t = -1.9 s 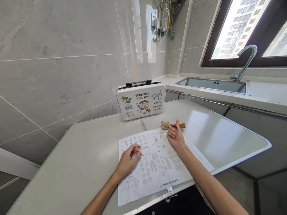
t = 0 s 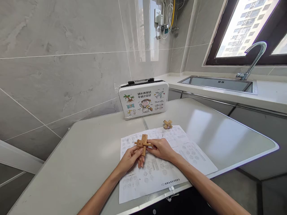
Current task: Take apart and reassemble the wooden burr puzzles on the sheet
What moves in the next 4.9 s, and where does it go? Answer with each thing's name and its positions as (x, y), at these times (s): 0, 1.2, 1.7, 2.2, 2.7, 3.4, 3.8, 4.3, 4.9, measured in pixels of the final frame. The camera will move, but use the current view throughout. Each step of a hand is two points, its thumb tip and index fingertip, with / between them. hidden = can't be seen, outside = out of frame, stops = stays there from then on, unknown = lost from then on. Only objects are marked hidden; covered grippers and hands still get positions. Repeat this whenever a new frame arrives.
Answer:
dark wooden notched slat: (144, 144) (142, 143) (143, 143) (143, 146) (142, 149) (142, 149) (144, 151) (145, 153) (145, 153)
dark wooden slotted slat: (143, 144) (141, 143) (142, 142) (141, 145) (141, 148) (141, 150) (142, 152) stops
left hand: (144, 149)/(146, 152) (142, 148)/(143, 153) (143, 146)/(141, 154) (146, 155)/(137, 137) (147, 158)/(138, 138) (147, 157)/(140, 138) (149, 160)/(143, 139) (150, 160)/(143, 141) (150, 160)/(144, 142)
right hand: (147, 148)/(147, 147) (145, 148)/(145, 142) (148, 144)/(147, 143) (147, 144)/(146, 145) (146, 149)/(144, 150) (149, 142)/(148, 147) (146, 144)/(152, 150) stops

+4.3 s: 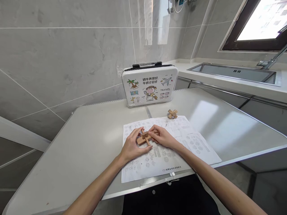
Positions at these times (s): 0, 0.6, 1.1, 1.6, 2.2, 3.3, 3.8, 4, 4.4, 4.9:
dark wooden notched slat: (147, 140) (146, 140) (142, 136) (136, 131) (129, 128) (129, 128) (127, 125) stops
dark wooden slotted slat: (143, 140) (144, 140) (148, 135) (147, 132) (147, 133) (147, 133) (148, 133) (148, 134) (148, 135) (146, 136)
dark wooden C-notched slat: (145, 135) (145, 134) (147, 131) (149, 128) (148, 128) stops
left hand: (151, 147)/(145, 128) (151, 147)/(146, 129) (147, 144)/(142, 127) (140, 138)/(134, 123) (134, 132)/(127, 121) (133, 131)/(130, 120) (144, 137)/(147, 132) stops
right hand: (148, 133)/(150, 134) (148, 133)/(151, 135) (150, 129)/(153, 132) (152, 126)/(155, 129) (152, 126)/(154, 130) (152, 126)/(154, 130) (151, 128)/(153, 131) (151, 128)/(152, 131) (152, 131)/(151, 133) (148, 133)/(150, 134)

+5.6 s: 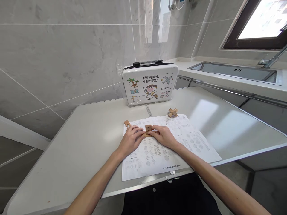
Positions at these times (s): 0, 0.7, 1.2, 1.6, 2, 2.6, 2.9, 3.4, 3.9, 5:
dark wooden notched slat: (127, 124) (127, 124) (127, 124) (127, 124) (127, 124) (127, 124) (127, 124) (131, 129) (135, 135) (138, 136)
dark wooden slotted slat: (148, 134) (148, 135) (148, 135) (148, 135) (148, 135) (150, 136) (147, 133) (147, 132) (146, 133) (141, 135)
dark wooden C-notched slat: (148, 128) (149, 129) (148, 129) (148, 129) (147, 130) (152, 123) (149, 125) (148, 127) (148, 129) (144, 134)
left hand: (145, 137)/(148, 132) (146, 136)/(149, 133) (146, 136)/(149, 133) (146, 137)/(148, 133) (146, 137)/(148, 134) (145, 136)/(149, 133) (140, 132)/(142, 127) (138, 131)/(132, 121) (145, 139)/(138, 125) (148, 141)/(144, 126)
right hand: (149, 131)/(149, 133) (149, 131)/(150, 134) (150, 131)/(149, 133) (150, 131)/(150, 133) (150, 131)/(149, 134) (155, 124)/(153, 121) (155, 124)/(152, 124) (154, 127)/(152, 127) (152, 128)/(152, 129) (150, 134)/(146, 132)

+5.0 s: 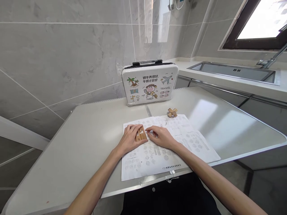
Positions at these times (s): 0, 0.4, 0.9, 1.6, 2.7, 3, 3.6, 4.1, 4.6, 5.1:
dark wooden notched slat: (138, 136) (129, 128) (120, 129) stops
dark wooden slotted slat: (141, 135) (132, 127) (124, 126) stops
dark wooden C-notched slat: (143, 134) (134, 125) (129, 123) stops
light wooden notched block: (172, 113) (172, 113) (172, 113) (171, 113) (144, 132) (143, 134) (143, 135) (142, 134) (143, 135) (140, 130)
left hand: (147, 141)/(144, 126) (138, 130)/(132, 120) (142, 134)/(142, 127) (142, 136)/(145, 133) (147, 140)/(143, 124) (149, 143)/(145, 126) (150, 143)/(144, 129) (146, 135)/(145, 133) (147, 136)/(146, 130) (146, 136)/(139, 125)
right hand: (149, 133)/(146, 132) (149, 133)/(146, 132) (157, 122)/(157, 119) (168, 117)/(173, 110) (153, 132)/(151, 132) (151, 134)/(147, 132) (148, 136)/(146, 133) (146, 141)/(145, 125) (147, 145)/(142, 130) (147, 138)/(148, 126)

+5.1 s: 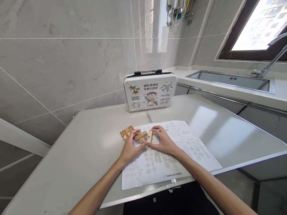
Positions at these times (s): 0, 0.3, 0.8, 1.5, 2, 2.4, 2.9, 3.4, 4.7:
light wooden notched block: (142, 136) (142, 136) (143, 137) (145, 140) (157, 135) (155, 138) (152, 141) (147, 144) (141, 146)
light wooden key block: (150, 136) (150, 137) (151, 137) (151, 137) (151, 138) (151, 138) (149, 141) (143, 145) (138, 147)
light wooden grooved block: (143, 141) (144, 142) (144, 142) (146, 144) (143, 140) (144, 141) (145, 143) (140, 147) (134, 148)
left hand: (147, 142)/(141, 131) (149, 145)/(142, 133) (149, 146)/(143, 133) (151, 149)/(145, 135) (149, 147)/(144, 133) (149, 149)/(146, 135) (151, 151)/(148, 135) (151, 152)/(148, 135) (122, 128)/(121, 126)
right hand: (149, 144)/(149, 132) (149, 144)/(150, 134) (150, 139)/(149, 131) (150, 138)/(149, 138) (160, 126)/(158, 133) (156, 130)/(154, 134) (152, 135)/(148, 135) (151, 137)/(147, 136) (153, 137)/(149, 138)

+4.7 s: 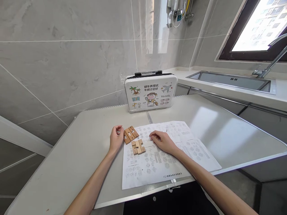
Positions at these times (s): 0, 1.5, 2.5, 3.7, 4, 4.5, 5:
left hand: (123, 128)/(122, 127) (129, 131)/(130, 130) (136, 135)/(135, 130) (136, 135)/(131, 130) stops

